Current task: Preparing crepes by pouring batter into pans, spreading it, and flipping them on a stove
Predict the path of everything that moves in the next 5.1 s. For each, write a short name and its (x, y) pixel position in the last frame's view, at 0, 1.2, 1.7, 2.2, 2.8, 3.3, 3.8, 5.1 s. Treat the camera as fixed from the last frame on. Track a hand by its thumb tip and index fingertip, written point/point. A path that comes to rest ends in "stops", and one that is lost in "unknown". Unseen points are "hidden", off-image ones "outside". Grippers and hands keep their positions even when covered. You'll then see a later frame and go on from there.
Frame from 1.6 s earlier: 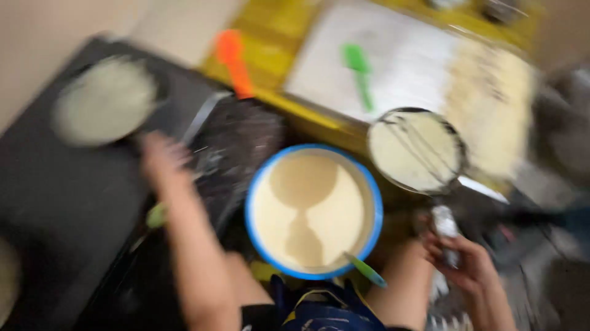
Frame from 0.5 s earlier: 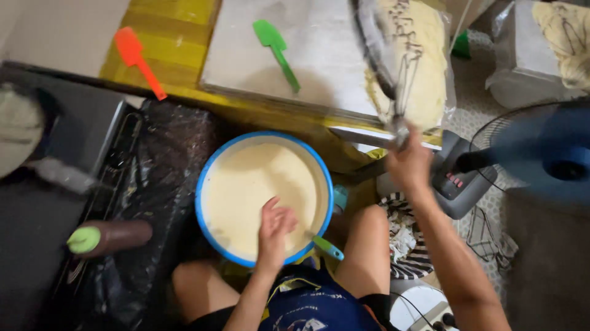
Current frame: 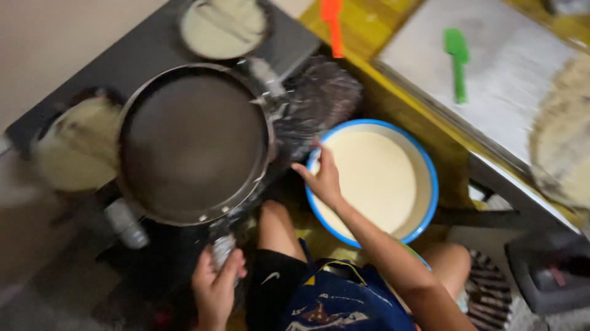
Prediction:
frying pan with wrapped handle: (195, 143) (376, 200) (199, 172) (284, 179) (345, 179) (357, 169) (338, 160) (401, 197)
chocolate squeeze bottle with green cap: hidden (453, 255) (295, 144) (254, 145) stops
ladle with green handle: (404, 247) (404, 247) (404, 247) (422, 232) (447, 211) (406, 194) (401, 163) (438, 209)
left hand: (236, 254)/(230, 247) (346, 257)/(335, 265) (230, 257)/(229, 267) (276, 265)/(275, 268) (309, 229)/(294, 229) (326, 207)/(319, 217) (310, 208)/(317, 222) (357, 249)/(347, 254)
right hand: (295, 166)/(314, 141) (424, 259)/(445, 240) (282, 158)/(295, 128) (365, 230)/(372, 202) (496, 233)/(494, 233) (452, 240)/(458, 217) (446, 214)/(446, 193) (489, 272)/(490, 251)

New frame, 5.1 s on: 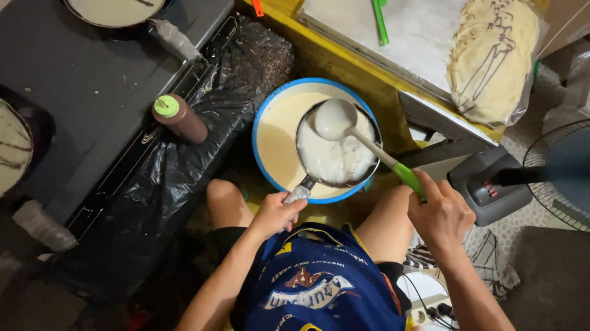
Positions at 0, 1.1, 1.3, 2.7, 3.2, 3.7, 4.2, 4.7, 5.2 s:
frying pan with wrapped handle: (337, 143) (306, 152) (298, 147) outside hidden hidden hidden (11, 145) (11, 145)
frying pan with wrapped handle: (13, 147) (13, 147) (13, 147) (223, 48) (521, 68) (497, 57) (158, 93) (85, 199) (309, 158)
chocolate squeeze bottle with green cap: (182, 120) (182, 120) (182, 120) (182, 120) (182, 120) (182, 120) (178, 119) (174, 119) (353, 162)
ladle with green handle: (372, 146) (356, 185) (351, 192) (356, 195) stops
left hand: (306, 201)/(298, 209) (271, 191)/(263, 197) (273, 190)/(262, 197) (47, 192)/(65, 194) unknown
right hand: (421, 192)/(417, 171) (378, 202)/(373, 191) (362, 209)/(362, 195) (289, 134)/(281, 142) (468, 154)/(496, 139) (472, 139)/(501, 114) (259, 180)/(250, 191) (164, 135)/(180, 95) (331, 178)/(337, 156)

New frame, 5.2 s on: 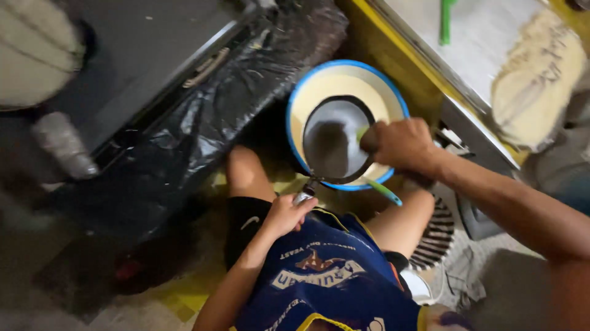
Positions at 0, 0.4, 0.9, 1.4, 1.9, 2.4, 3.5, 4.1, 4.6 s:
frying pan with wrapped handle: (339, 140) (357, 143) (62, 115) (295, 115) (331, 125) (339, 114) (366, 110) (369, 129) (371, 125)
chocolate squeeze bottle with green cap: (396, 152) (431, 178) (261, 73) (227, 68) stops
ladle with green handle: (378, 188) (378, 188) (370, 183) (363, 179) (429, 158) (400, 144) (393, 134) (429, 135) (389, 170)
left hand: (316, 201)/(305, 213) (332, 200)/(321, 212) (199, 211)/(204, 218) (280, 202)/(268, 212) (299, 176)/(279, 181) (306, 152)/(299, 166) (336, 147)/(331, 166) (328, 179)/(322, 190) (307, 165)/(296, 156)
right hand: (371, 162)/(379, 143) (401, 178)/(416, 157) (247, 92)/(261, 58) (362, 188)/(367, 174) (448, 178)/(445, 170) (436, 184)/(436, 162) (419, 179)/(423, 157) (448, 189)/(457, 166) (412, 194)/(405, 182)

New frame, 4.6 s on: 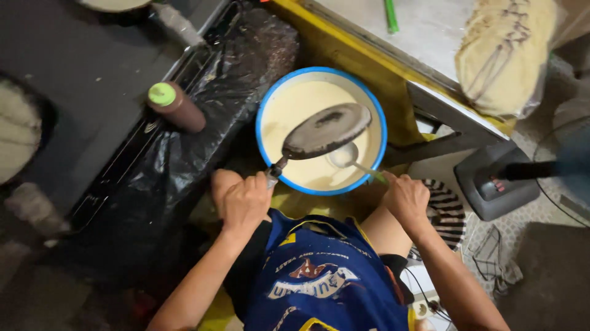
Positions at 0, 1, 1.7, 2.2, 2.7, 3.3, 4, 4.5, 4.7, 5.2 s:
frying pan with wrapped handle: (115, 5) (115, 5) outside (524, 57) (508, 78) (512, 78) (333, 33) (31, 208) (114, 180) (334, 163)
frying pan with wrapped handle: (327, 131) (305, 126) outside outside stops
chocolate squeeze bottle with green cap: (177, 108) (177, 108) (177, 108) (177, 108) (177, 108) (177, 108) (177, 108) (181, 113) (219, 102) (383, 160)
ladle with green handle: (364, 168) (365, 192) stops
left hand: (272, 183)/(259, 176) (285, 177)/(274, 185) (178, 33)/(192, 46) (152, 47)/(177, 52) (264, 153)/(286, 161) (295, 160)/(305, 166) (363, 161)/(351, 139) (155, 273)/(157, 277) (187, 252)/(192, 258) (315, 220)/(310, 232)
right hand: (393, 188)/(385, 177) (243, 66)/(246, 52) (341, 9)/(315, 13) (477, 150)/(471, 144) (472, 156)/(503, 139) (479, 158)/(510, 138) (377, 146)/(355, 156) (175, 142)/(190, 93) (209, 116)/(220, 88) (363, 175)/(376, 147)

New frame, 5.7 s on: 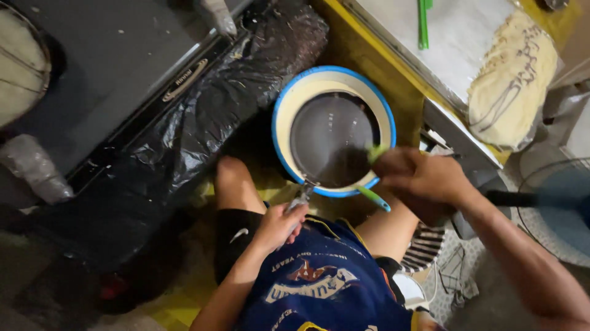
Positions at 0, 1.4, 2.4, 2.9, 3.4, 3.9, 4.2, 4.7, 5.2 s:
frying pan with wrapped handle: (335, 140) (309, 135) (305, 109) (327, 97) (364, 143) (376, 140) (341, 128) (344, 138) (344, 120)
chocolate squeeze bottle with green cap: (410, 184) (206, 84) stops
ladle with green handle: (369, 194) (384, 158) (376, 120) (380, 144) (389, 146) (408, 138) (404, 153) (372, 185) (359, 190)
left hand: (304, 207)/(301, 221) (279, 188)/(262, 201) (283, 155)/(283, 173) (316, 168)/(315, 181) (330, 187)/(317, 198) (333, 195)/(325, 206) (306, 183)/(286, 185) (291, 175)/(285, 170) (294, 171)/(285, 175)
right hand: (380, 180)/(398, 156) (404, 178)/(405, 171) (410, 163)/(415, 141) (419, 191)/(422, 170) (414, 187)/(423, 172) (433, 190)/(443, 172) (426, 195)/(433, 182) (394, 204)/(389, 202) (360, 204)/(364, 190)

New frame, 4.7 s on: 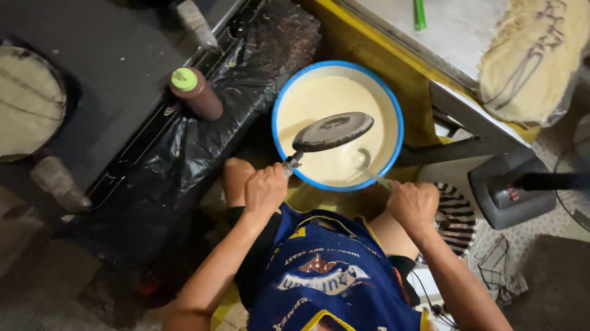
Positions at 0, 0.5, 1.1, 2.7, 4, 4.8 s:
frying pan with wrapped handle: (334, 131) (330, 114) (293, 50) outside outside hidden
frying pan with wrapped handle: outside outside outside outside (154, 147) (330, 150)
chocolate squeeze bottle with green cap: (197, 94) (197, 94) (197, 94) hidden (241, 81) (390, 166)
ladle with green handle: (376, 177) (362, 183) (373, 191) stops
left hand: (284, 172)/(278, 168) (288, 168)/(280, 173) (282, 131)/(282, 151) (284, 152)/(293, 169) (200, 239)/(208, 241) (312, 207)/(305, 220)
right hand: (397, 194)/(393, 193) (359, 197)/(364, 182) outside/(176, 8) (586, 42)/outside (236, 99)/(246, 82) (368, 172)/(378, 147)

